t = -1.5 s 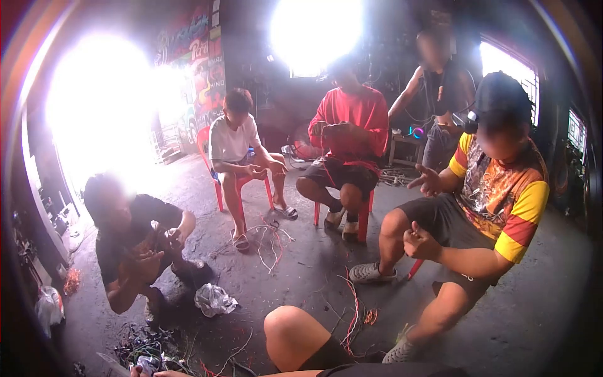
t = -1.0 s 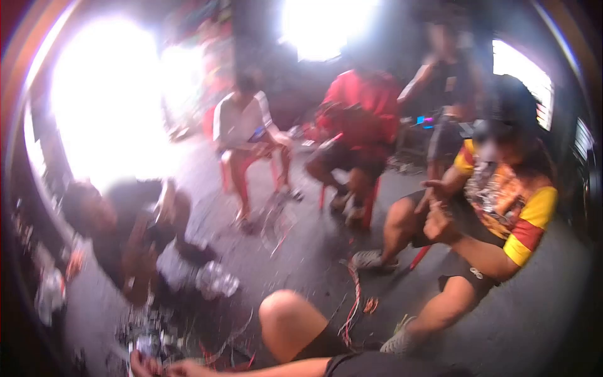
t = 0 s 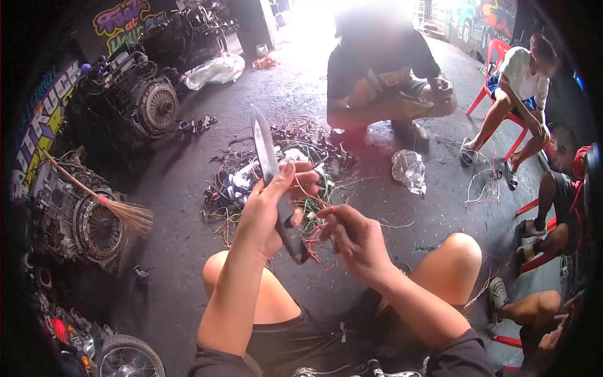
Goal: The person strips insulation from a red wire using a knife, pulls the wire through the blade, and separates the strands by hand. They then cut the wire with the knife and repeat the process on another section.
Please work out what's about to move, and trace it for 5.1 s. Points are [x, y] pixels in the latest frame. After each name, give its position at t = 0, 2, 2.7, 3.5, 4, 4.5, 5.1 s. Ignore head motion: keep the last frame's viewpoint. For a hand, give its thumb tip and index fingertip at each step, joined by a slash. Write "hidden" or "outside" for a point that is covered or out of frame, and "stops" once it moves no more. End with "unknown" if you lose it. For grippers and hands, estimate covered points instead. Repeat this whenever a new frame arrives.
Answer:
large knife with serrated spine: [277, 188] hidden [287, 179] [293, 199] [281, 202] [275, 197] [295, 186]
red insulated copper wire: [318, 200] hidden hidden [323, 206] [312, 212] hidden hidden
left hand: [291, 168]/[304, 171] [317, 199]/[310, 204] [307, 204]/[309, 204] [316, 199]/[313, 197] [304, 204]/[304, 204] [302, 208]/[303, 202] [321, 203]/[321, 198]
right hand: [330, 219]/[322, 218] [339, 217]/[328, 218] [332, 220]/[326, 218] [325, 213]/[318, 216] [316, 216]/[314, 230] [306, 218]/[296, 226] [333, 219]/[325, 222]

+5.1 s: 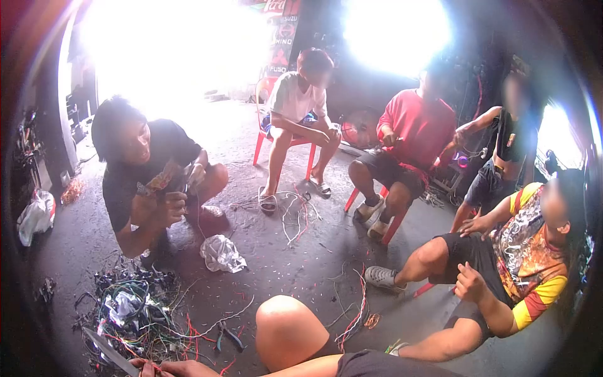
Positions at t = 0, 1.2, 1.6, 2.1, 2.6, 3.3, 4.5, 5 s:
large knife with serrated spine: [122, 361] [146, 370] [170, 373] [173, 376] outside [173, 373] [167, 368] [166, 368]
red insulated copper wire: hidden [162, 349] [162, 364] [166, 360] [165, 365] [165, 365] [159, 363] [160, 364]
left hand: [147, 364]/[145, 359] [155, 375]/[146, 373] [167, 376]/[152, 373] outside outside outside/[156, 374] [156, 373]/[154, 372] [155, 371]/[153, 372]
right hand: [161, 374]/[162, 376] [166, 355]/[162, 348] [170, 369]/[160, 361] [173, 368]/[165, 360] [169, 370]/[164, 363] [175, 372]/[167, 365] [173, 375]/[170, 375] [175, 375]/[170, 369]

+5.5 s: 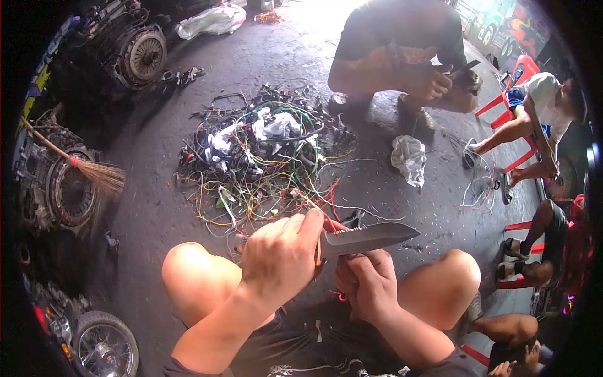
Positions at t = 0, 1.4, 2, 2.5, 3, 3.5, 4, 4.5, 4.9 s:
large knife with serrated spine: [337, 243] [334, 248] [337, 245] [338, 245] [289, 203] [338, 249] [340, 247] [334, 237] [282, 197]
red insulated copper wire: [334, 225] [333, 228] [334, 227] [334, 226] [335, 247] [334, 229] [335, 229] [333, 220] [336, 242]
left hand: [313, 231]/[313, 229] [314, 238]/[310, 233] [315, 233]/[312, 232] [321, 233]/[315, 229] [279, 216]/[272, 206] [314, 240]/[314, 235] [325, 236]/[317, 230] [314, 228]/[313, 223] [282, 213]/[271, 219]
right hand: [346, 251]/[332, 228] [349, 251]/[329, 226] [343, 253]/[334, 227] [347, 252]/[335, 226] [352, 264]/[335, 235] [350, 252]/[334, 230] [350, 258]/[339, 245] [354, 248]/[351, 255] [354, 261]/[333, 234]

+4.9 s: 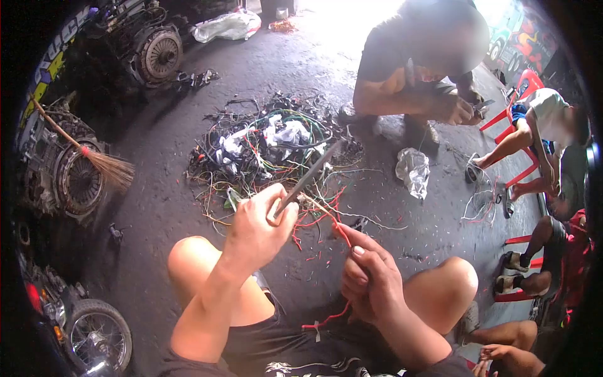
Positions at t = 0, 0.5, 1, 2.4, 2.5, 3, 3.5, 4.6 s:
large knife with serrated spine: [295, 192] [338, 240] [342, 243] [346, 243] [345, 242] [275, 185] [289, 203] [305, 206]
red insulated copper wire: [342, 235] [337, 222] [339, 226] [342, 228] [340, 226] [349, 235] [336, 239] [341, 240]
left hand: [295, 206]/[284, 212] [321, 234]/[317, 225] [325, 232]/[321, 226] [334, 240]/[328, 229] [331, 239]/[326, 230] [280, 202]/[273, 205] [325, 221]/[329, 220] [340, 231]/[337, 232]
right hand: [357, 252]/[339, 228] [349, 243]/[337, 221] [347, 246]/[339, 227] [352, 249]/[341, 230] [350, 250]/[341, 231] [360, 249]/[345, 238] [346, 250]/[331, 245] [351, 237]/[342, 240]

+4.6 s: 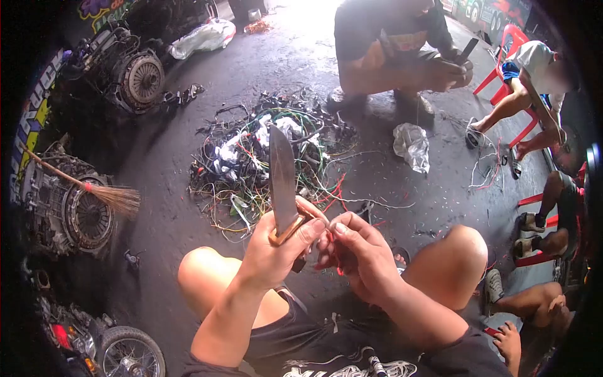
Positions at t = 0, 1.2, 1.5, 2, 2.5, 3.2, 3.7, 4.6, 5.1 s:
large knife with serrated spine: [285, 203] [275, 211] [273, 203] [286, 208] [286, 201] [279, 195] [282, 208] [275, 204] [242, 197]
red insulated copper wire: [329, 231] [327, 243] [332, 227] [337, 226] [322, 231] [316, 215] [324, 219] [316, 209] [295, 210]
left hand: [324, 222]/[322, 223] [319, 231]/[316, 230] [316, 221]/[316, 218] [330, 229]/[328, 223] [319, 221]/[318, 219] [310, 213]/[308, 212] [317, 219]/[315, 214] [297, 194]/[304, 195] [265, 184]/[275, 185]
right hand: [340, 225]/[332, 230] [342, 225]/[338, 229] [342, 225]/[338, 223] [346, 230]/[339, 236] [335, 237]/[328, 238] [323, 231]/[325, 226] [330, 220]/[319, 230] [336, 220]/[325, 226] [333, 231]/[329, 231]

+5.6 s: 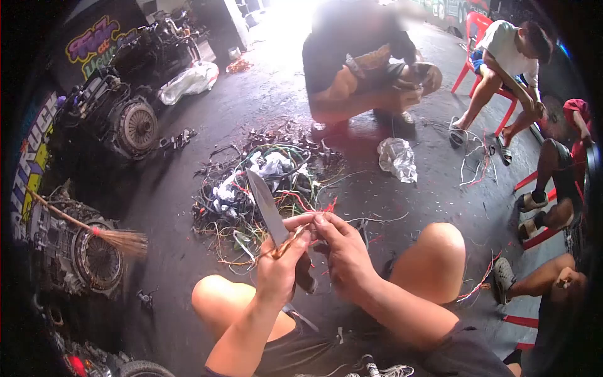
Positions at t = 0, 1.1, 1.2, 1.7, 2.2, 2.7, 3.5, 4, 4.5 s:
large knife with serrated spine: [277, 229] [310, 265] [327, 250] [323, 248] [320, 244] [297, 242] [284, 241] [317, 254] [307, 255]
red insulated copper wire: [309, 212] [339, 199] [327, 211] [318, 225] [314, 222] [310, 239] [308, 243] [311, 233] [320, 227]
left hand: [306, 235]/[308, 218] [305, 295]/[291, 261] [324, 275]/[302, 228] [325, 268]/[309, 220] [315, 267]/[307, 238] [284, 263]/[292, 243] [280, 264]/[266, 220] [314, 282]/[300, 240] [300, 270]/[303, 248]
right hand: [320, 217]/[305, 223] [345, 206]/[330, 208] [336, 223]/[321, 221] [327, 247]/[312, 237] [322, 252]/[315, 249] [315, 258]/[303, 254] [322, 250]/[311, 254] [322, 262]/[313, 254] [323, 263]/[312, 257]

